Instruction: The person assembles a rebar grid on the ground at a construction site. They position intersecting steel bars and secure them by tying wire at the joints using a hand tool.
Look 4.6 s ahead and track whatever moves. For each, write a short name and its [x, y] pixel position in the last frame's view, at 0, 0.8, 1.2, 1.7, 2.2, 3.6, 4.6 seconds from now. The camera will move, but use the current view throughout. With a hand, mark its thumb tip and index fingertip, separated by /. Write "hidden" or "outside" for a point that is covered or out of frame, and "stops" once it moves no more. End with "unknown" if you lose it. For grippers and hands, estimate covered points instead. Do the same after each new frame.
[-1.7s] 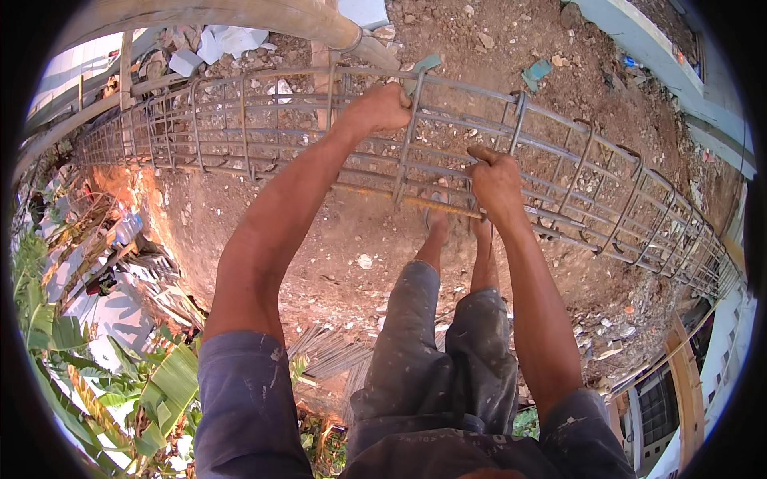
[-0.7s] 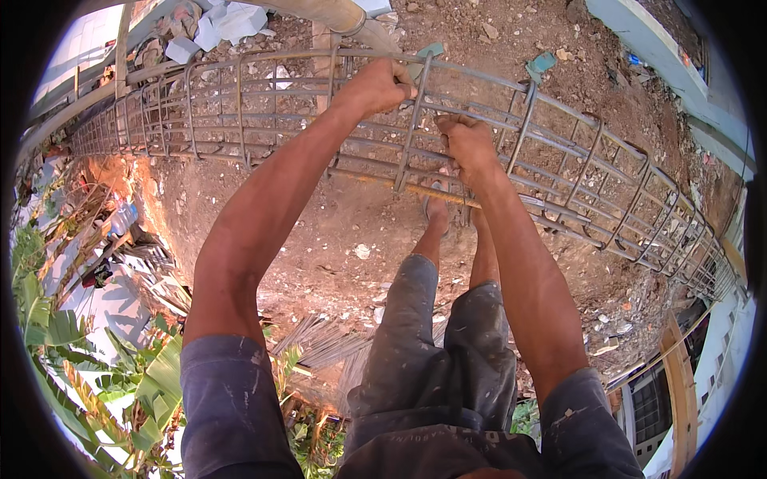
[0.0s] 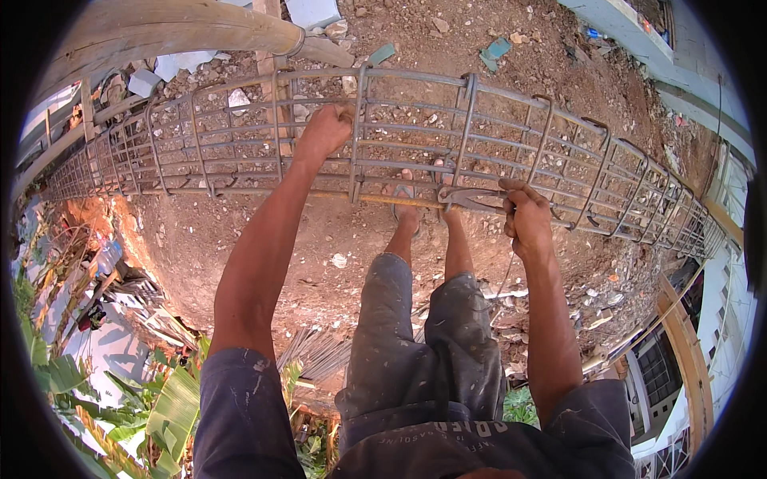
steel tying pincers: [470, 199] [470, 199] [470, 199] [470, 199] [470, 199] [480, 197] [526, 128]
thin tie wire: [507, 269] [501, 240] [482, 226] [491, 212] [502, 201] [567, 318] [604, 239]
left hand: [340, 120]/[345, 110] [435, 126]/[420, 121] [447, 120]/[438, 113] [447, 136]/[461, 127] [450, 131]/[458, 118] [439, 141]/[443, 120] [476, 136]/[477, 125]
right hand: [507, 190]/[496, 181] [489, 161]/[479, 152] [475, 152]/[465, 142] [465, 129]/[466, 137] [468, 127]/[478, 129] [511, 210]/[501, 181] [583, 149]/[539, 116]

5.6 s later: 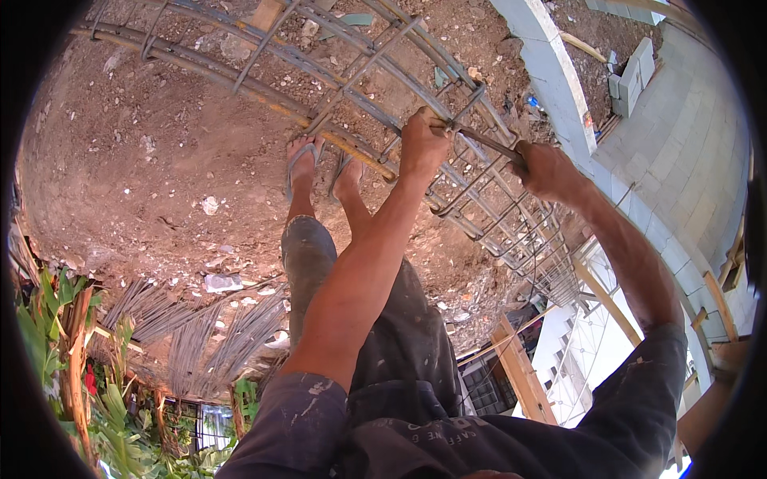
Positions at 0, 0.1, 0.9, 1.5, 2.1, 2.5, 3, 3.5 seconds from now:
steel tying pincers: [489, 144] [490, 143] [490, 140] [494, 161] [505, 161] [497, 148] [470, 150] [492, 160]
left hand: [447, 127]/[447, 125] [446, 127]/[447, 124] [439, 133]/[439, 122] [492, 134]/[497, 144] [495, 136]/[496, 141] [497, 133]/[500, 139] [484, 149]/[479, 166] [483, 136]/[491, 144]
right hand: [514, 164]/[526, 162] [514, 165]/[526, 164] [507, 154]/[527, 170] [503, 211]/[520, 183] [517, 189]/[523, 188] [523, 192]/[536, 170] [480, 221]/[487, 214] [503, 210]/[516, 177]

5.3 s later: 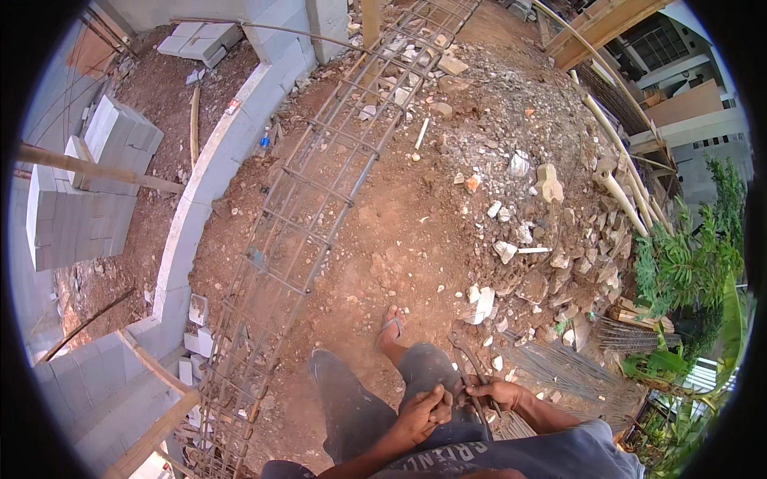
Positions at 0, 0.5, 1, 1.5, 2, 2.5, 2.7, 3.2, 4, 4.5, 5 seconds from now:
steel tying pincers: [472, 381] [501, 252] [495, 183] [465, 153] stops
thin tie wire: [453, 395] [471, 283] [478, 237] [473, 197] [467, 164] [466, 157] [456, 152] [431, 141] [396, 127] [401, 123] [410, 113]
left hand: [437, 388]/[446, 404] [456, 296]/[454, 307] [458, 240]/[467, 236] [464, 187]/[462, 184] [454, 163]/[447, 163] [451, 165]/[448, 165] [393, 121]/[389, 119] [392, 107]/[390, 117] [383, 121]/[375, 129] [393, 117]/[389, 132] [393, 116]/[389, 129]
right hand: [466, 389]/[456, 390] [493, 262]/[492, 266] [492, 184]/[493, 191] [466, 175]/[465, 182] [488, 162]/[483, 165] [479, 151]/[471, 153] [476, 138]/[471, 141] [441, 129]/[439, 134] [404, 123]/[406, 128] [410, 120]/[412, 122] [436, 109]/[429, 106]

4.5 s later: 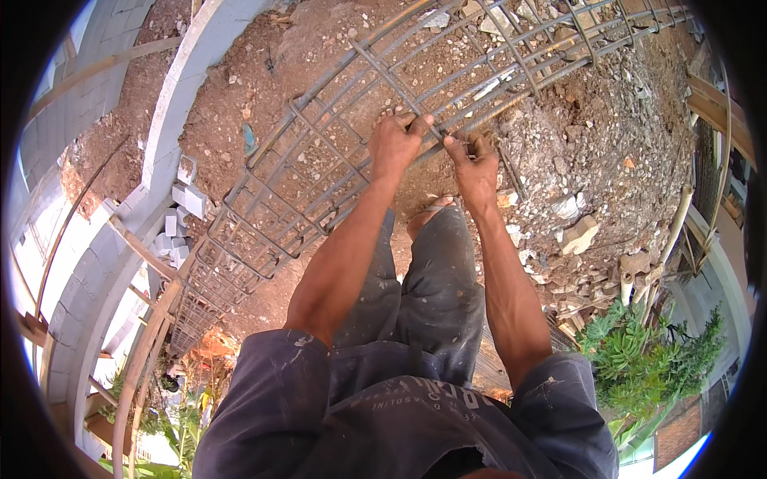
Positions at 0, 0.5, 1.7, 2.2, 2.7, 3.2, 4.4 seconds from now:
thin tie wire: [439, 132] [461, 129] [427, 124] [420, 119] [437, 122] [444, 115] [398, 127]
left hand: [431, 119]/[418, 126] [431, 120]/[418, 126] [420, 119]/[416, 125] [412, 110]/[417, 122] [432, 123]/[429, 120] [437, 122]/[436, 120] [407, 133]/[402, 121]
right hand: [453, 141]/[457, 138] [501, 155]/[496, 134] [435, 123]/[430, 126] [423, 117]/[432, 122] [441, 125]/[443, 128] [451, 100]/[458, 100] [501, 175]/[515, 166]

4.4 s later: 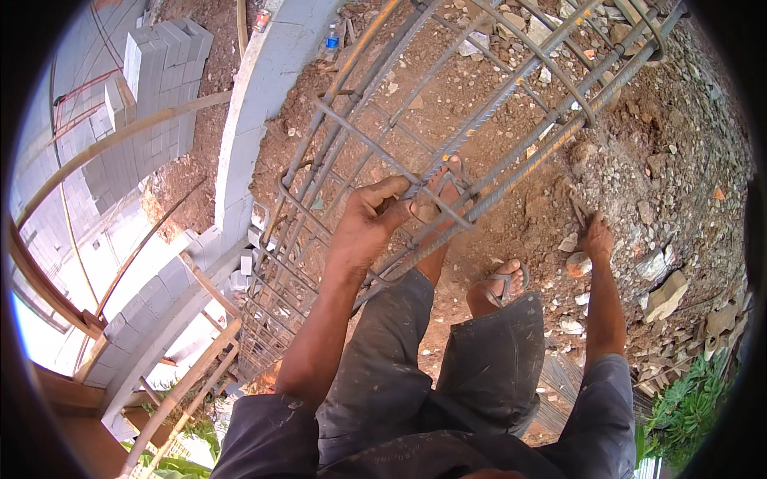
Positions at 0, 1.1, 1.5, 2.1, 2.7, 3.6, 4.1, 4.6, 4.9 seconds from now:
steel tying pincers: [580, 216] [474, 181] [474, 174] [468, 179] [478, 146] [534, 175] [536, 121] [545, 197] [559, 111]
thin tie wire: [413, 198] [474, 182] [480, 184] [600, 308] hidden hidden hidden hidden hidden
left hand: [423, 206]/[421, 189] [464, 191]/[468, 181] [478, 198]/[472, 176] [478, 203]/[479, 195] [532, 147]/[458, 81] [514, 239]/[483, 175] [577, 169]/[560, 113] [592, 181]/[575, 137] [585, 153]/[557, 89]
right hand: [579, 231]/[596, 219] [576, 225]/[523, 149] [581, 198]/[524, 139] [541, 207]/[519, 155] [507, 202]/[531, 159] [597, 201]/[622, 184] [593, 110]/[537, 47] [575, 257]/[619, 238] [590, 113]/[538, 37]

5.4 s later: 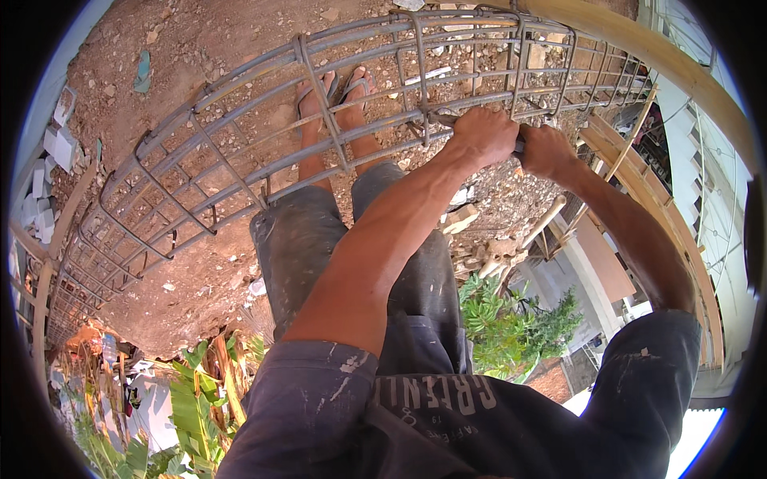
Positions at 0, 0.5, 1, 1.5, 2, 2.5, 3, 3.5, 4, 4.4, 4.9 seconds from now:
steel tying pincers: [485, 132] [487, 147] [462, 110] stops
thin tie wire: hidden hidden hidden [430, 144] [472, 105] [504, 77] [505, 57] [512, 58] [548, 87] [492, 83] [503, 76]
left hand: [495, 148]/[492, 138] [465, 144]/[463, 140] [431, 128]/[433, 122] [416, 110]/[419, 91] [385, 70]/[374, 44] [378, 75]/[373, 65] [413, 75]/[413, 58] [506, 54]/[467, 57] [495, 44]/[459, 48] [492, 45]/[458, 41] [494, 47]/[465, 44]
right hand: [510, 149]/[522, 140] [474, 161]/[496, 150] [452, 143]/[473, 121] [445, 171]/[439, 167] [480, 105]/[469, 98] [520, 69]/[512, 75] [522, 54]/[512, 49] [550, 53]/[525, 56] [603, 124]/[572, 99] [503, 100]/[499, 97] [535, 102]/[519, 102]

